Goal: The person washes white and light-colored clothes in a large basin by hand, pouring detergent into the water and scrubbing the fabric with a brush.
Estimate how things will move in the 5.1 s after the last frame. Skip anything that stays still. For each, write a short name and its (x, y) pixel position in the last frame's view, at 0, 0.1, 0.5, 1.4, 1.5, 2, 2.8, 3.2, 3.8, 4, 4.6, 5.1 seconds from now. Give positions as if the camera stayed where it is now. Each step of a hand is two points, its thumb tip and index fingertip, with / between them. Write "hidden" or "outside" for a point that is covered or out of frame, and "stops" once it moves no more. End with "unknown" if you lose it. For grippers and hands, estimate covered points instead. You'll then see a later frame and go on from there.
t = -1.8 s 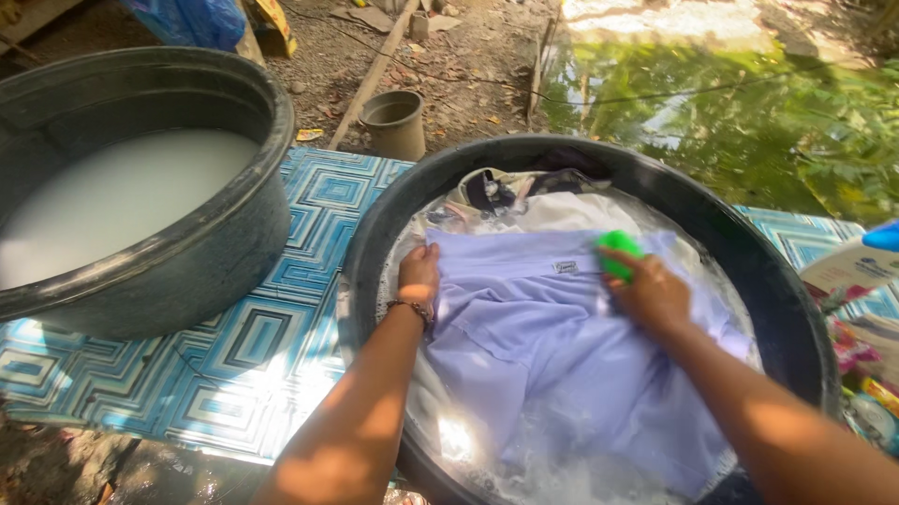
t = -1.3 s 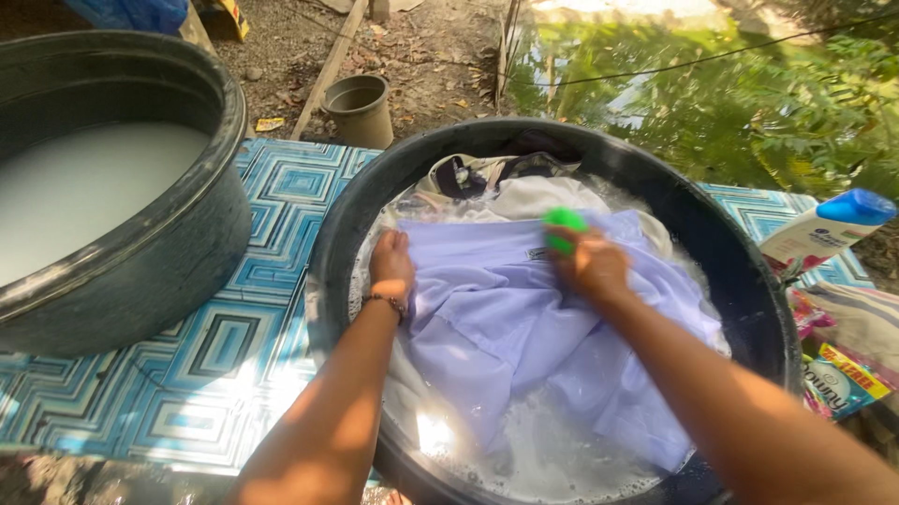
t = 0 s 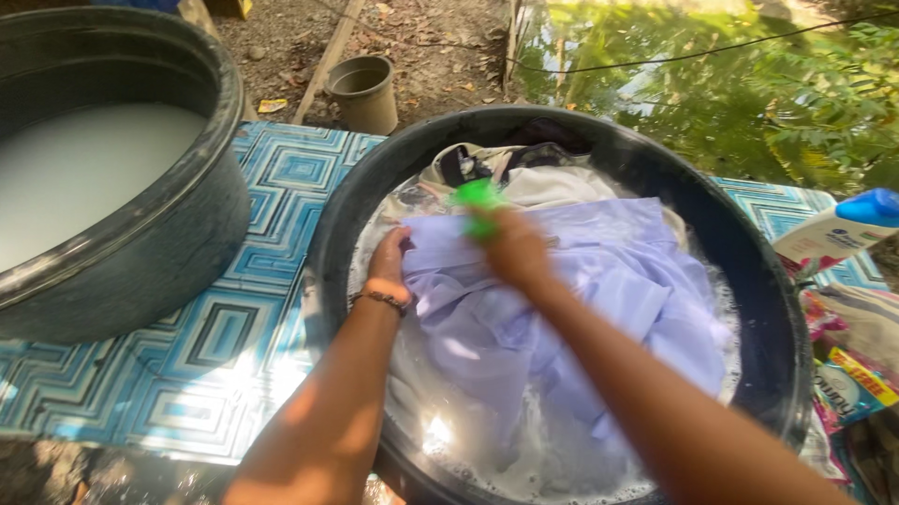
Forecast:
green scrub brush: (476, 206) (412, 245) (530, 197) (575, 231) (606, 217) (617, 226) (637, 270) (598, 208) (580, 193) (439, 245) (494, 228) (423, 248)
lavender shirt: (562, 302) (571, 303) (561, 311) (554, 322) (555, 322) (554, 316) (555, 329) (553, 325) (571, 317) (567, 297) (570, 302) (576, 300)
left hand: (405, 226)/(411, 233) (400, 229)/(408, 234) (408, 231)/(411, 238) (399, 228)/(396, 233) (401, 228)/(405, 229) (402, 222)/(409, 222) (437, 239)/(424, 257) (378, 235)/(388, 244) (378, 244)/(391, 244) (377, 245)/(387, 244) stops
right hand: (474, 239)/(484, 220) (440, 267)/(439, 243) (509, 224)/(508, 207) (549, 253)/(547, 234) (580, 227)/(586, 213) (575, 221)/(580, 204) (623, 248)/(639, 250) (553, 206)/(569, 169) (547, 220)/(551, 197) (465, 263)/(457, 242) (508, 249)/(504, 229) (453, 272)/(449, 250)

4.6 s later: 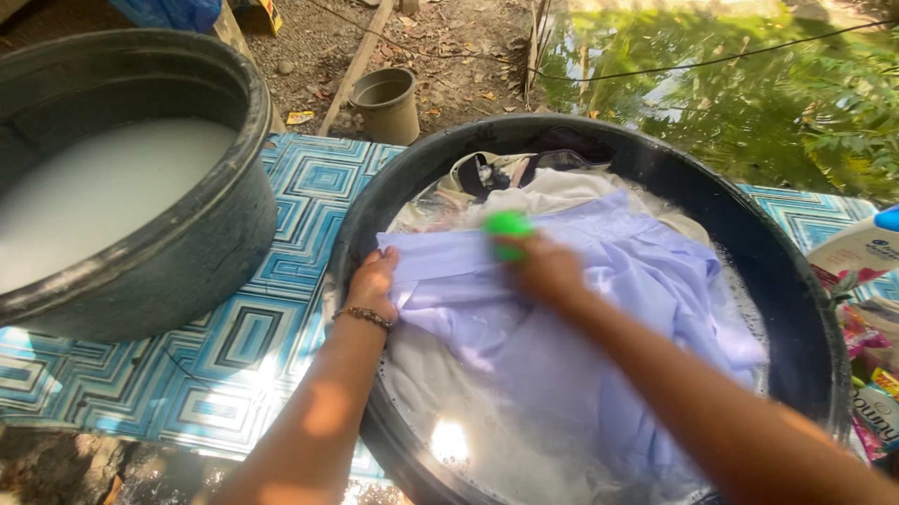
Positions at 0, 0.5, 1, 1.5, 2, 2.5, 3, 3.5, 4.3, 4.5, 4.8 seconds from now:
green scrub brush: (507, 236) (436, 255) (435, 240) (686, 248) (715, 319) (535, 182) (614, 202) (639, 222) (696, 282) (824, 195) (600, 185)
lavender shirt: (583, 311) (589, 309) (582, 316) (574, 322) (586, 336) (551, 311) (556, 314) (567, 330) (578, 323) (594, 305) (549, 333)
left hand: (391, 250)/(398, 248) (388, 247)/(399, 247) (396, 241)/(406, 241) (426, 230)/(410, 212) (495, 252)/(483, 239) (375, 247)/(362, 236) (369, 262)/(364, 257) (374, 269)/(375, 268) (453, 281)/(444, 264) (411, 230)/(426, 228) (374, 244)/(351, 243)
right hand: (520, 257)/(517, 237) (465, 279)/(461, 258) (492, 253)/(486, 232) (677, 232)/(688, 216) (720, 302)/(716, 304) (515, 197)/(543, 157) (585, 214)/(608, 174) (608, 233)/(632, 187) (700, 256)/(710, 273) (768, 190)/(763, 204) (580, 185)/(597, 155)

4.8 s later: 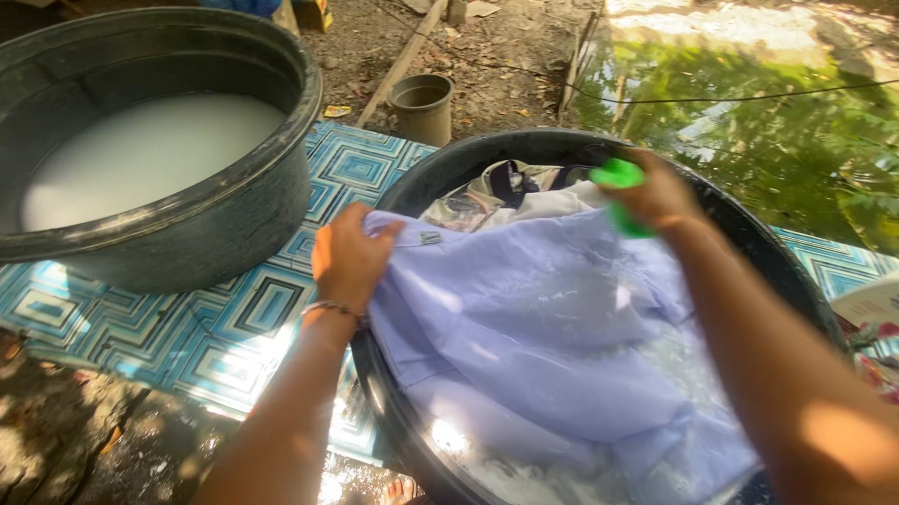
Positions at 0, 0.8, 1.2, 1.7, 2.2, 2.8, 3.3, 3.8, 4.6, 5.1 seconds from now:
green scrub brush: (621, 192) (472, 223) (484, 205) (563, 197) (632, 229) (669, 289) (760, 323) (654, 233) (541, 190) (625, 201)
lavender shirt: (555, 330) (544, 303) (561, 312) (555, 311) (546, 308) (538, 306) (560, 293) (542, 289) (568, 277) (571, 266)
left hand: (396, 224)/(374, 222) (379, 231)/(364, 228) (387, 232)/(375, 227) (384, 232)/(375, 227) (389, 239)/(377, 235) (391, 225)/(375, 223) (407, 229)/(424, 230) (383, 217)/(364, 231) (391, 227)/(376, 229) (396, 226)/(379, 227)
right hand: (601, 191)/(621, 163) (510, 232)/(512, 218) (500, 249)/(490, 221) (541, 229)/(544, 204) (596, 239)/(603, 221) (657, 265)/(675, 247) (746, 301)/(724, 297) (627, 237)/(667, 193) (541, 224)/(561, 191) (597, 225)/(623, 192)

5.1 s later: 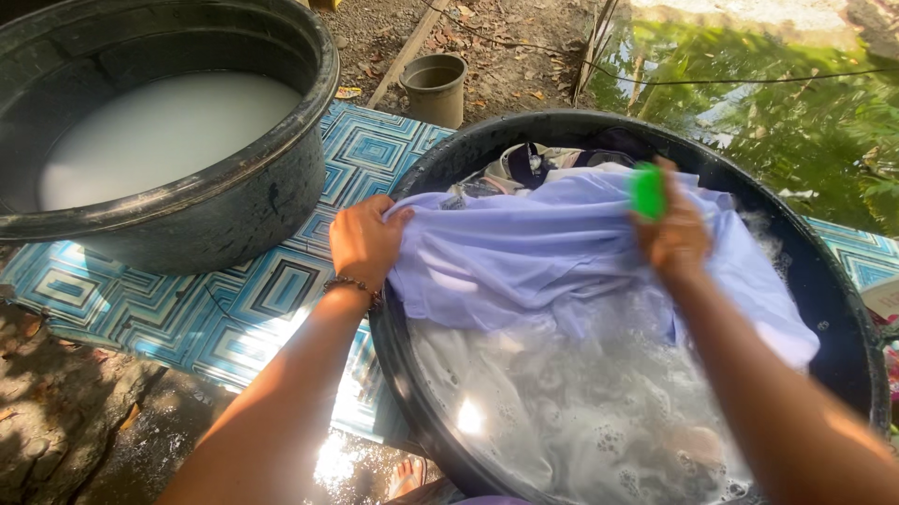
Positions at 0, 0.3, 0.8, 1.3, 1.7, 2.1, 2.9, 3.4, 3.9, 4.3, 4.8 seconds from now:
green scrub brush: (646, 192) (579, 244) (689, 325) (495, 166) (678, 196) (580, 192) (605, 162) (647, 185) (683, 217) (652, 226) (724, 163)
lavender shirt: (590, 257) (602, 260) (596, 267) (603, 262) (565, 253) (577, 257) (603, 261) (602, 259) (592, 262) (606, 268) (590, 254)
left hand: (411, 211)/(394, 212) (410, 215)/(393, 216) (445, 262)/(440, 257) (396, 204)/(376, 210) (398, 209)/(376, 210) (402, 215)/(381, 212) (409, 218)/(390, 212) (407, 219)/(387, 214) (413, 217)/(393, 215) (498, 229)/(513, 257) (422, 196)/(429, 200)
right hand: (616, 217)/(644, 182) (562, 270)/(572, 219) (687, 309)/(677, 297) (517, 200)/(538, 149) (638, 186)/(674, 166) (579, 209)/(586, 176) (579, 190)/(606, 160) (607, 204)/(645, 172) (669, 203)/(700, 189) (660, 212)/(659, 211) (731, 155)/(763, 150)

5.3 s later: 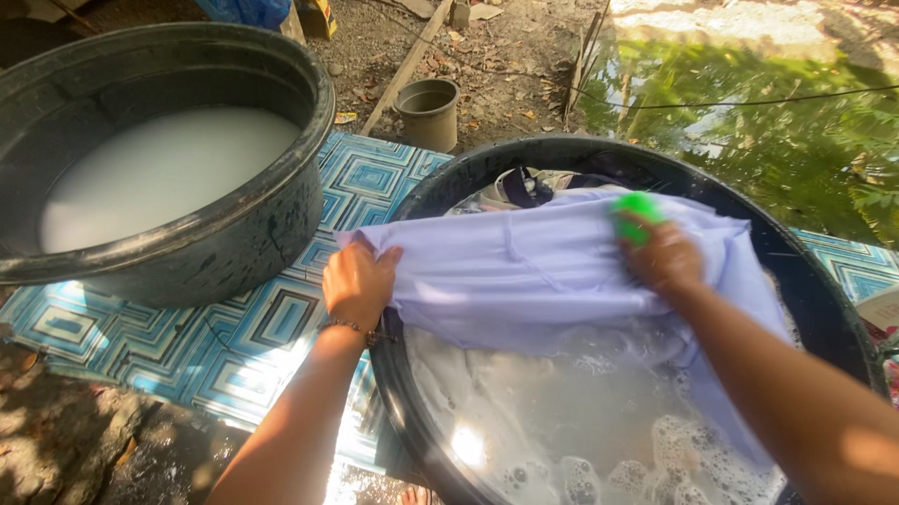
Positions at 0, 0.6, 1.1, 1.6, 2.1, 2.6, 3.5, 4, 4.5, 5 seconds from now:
green scrub brush: (636, 219) (671, 215) (641, 213) (614, 224) (559, 206) (696, 210) (564, 256) (898, 170) (675, 410) (699, 355)
lavender shirt: (576, 276) (569, 271) (579, 279) (581, 278) (592, 275) (586, 279) (574, 310) (597, 282) (572, 299) (557, 306)
left hand: (400, 249)/(376, 257) (399, 248)/(376, 259) (399, 249)/(377, 263) (394, 254)/(373, 268) (399, 251)/(377, 263) (398, 245)/(379, 258) (401, 246)/(383, 257) (401, 217)/(413, 211) (421, 239)/(397, 238) (421, 189)/(381, 186)
right hand: (616, 242)/(618, 221) (640, 230)/(641, 213) (621, 236)/(619, 216) (602, 256)/(599, 231) (560, 237)/(547, 214) (695, 194)/(697, 193) (574, 245)/(577, 240) (849, 157)/(839, 169) (653, 383)/(637, 352) (690, 329)/(684, 330)

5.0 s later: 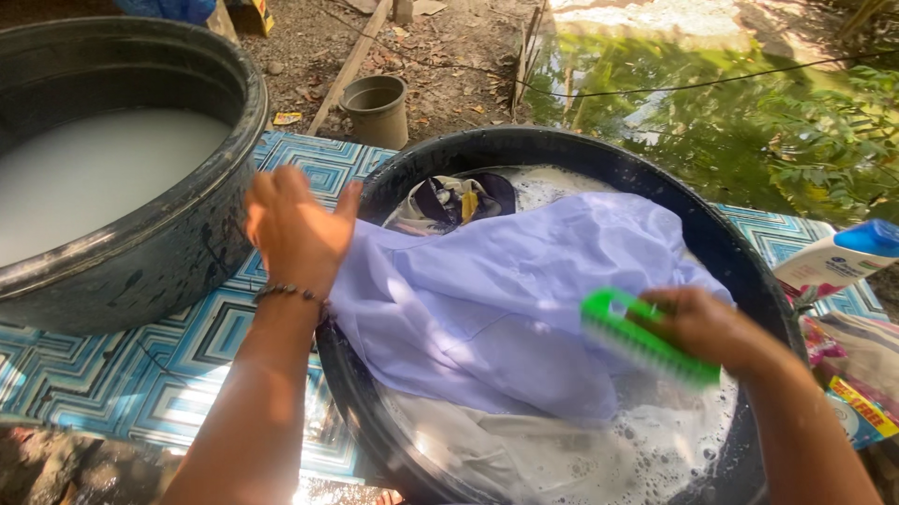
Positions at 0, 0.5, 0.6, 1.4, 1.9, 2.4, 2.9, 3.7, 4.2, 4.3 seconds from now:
green scrub brush: (648, 338) (561, 277) (559, 285) (632, 340) (651, 217) (444, 237) (557, 195) (463, 262) (406, 279) (502, 234)
lavender shirt: (513, 302) (513, 302) (513, 302) (507, 291) (513, 306) (539, 308) (536, 297) (543, 288) (552, 283) (545, 282)
left hand: (366, 191)/(323, 190) (482, 209)/(466, 221) (483, 204)/(464, 217) (401, 254)/(388, 218) (376, 303)/(366, 293) (375, 301)/(370, 294) (367, 301)/(360, 297) (339, 302)/(367, 285) (349, 301)/(370, 268) (339, 302)/(370, 274)
right hand: (638, 314)/(633, 314) (560, 256)/(558, 253) (554, 265)/(553, 264) (616, 314)/(615, 289) (640, 200)/(661, 184) (480, 267)/(491, 211) (545, 231)/(563, 190) (482, 287)/(475, 248) (448, 280)/(456, 238) (494, 255)/(507, 221)

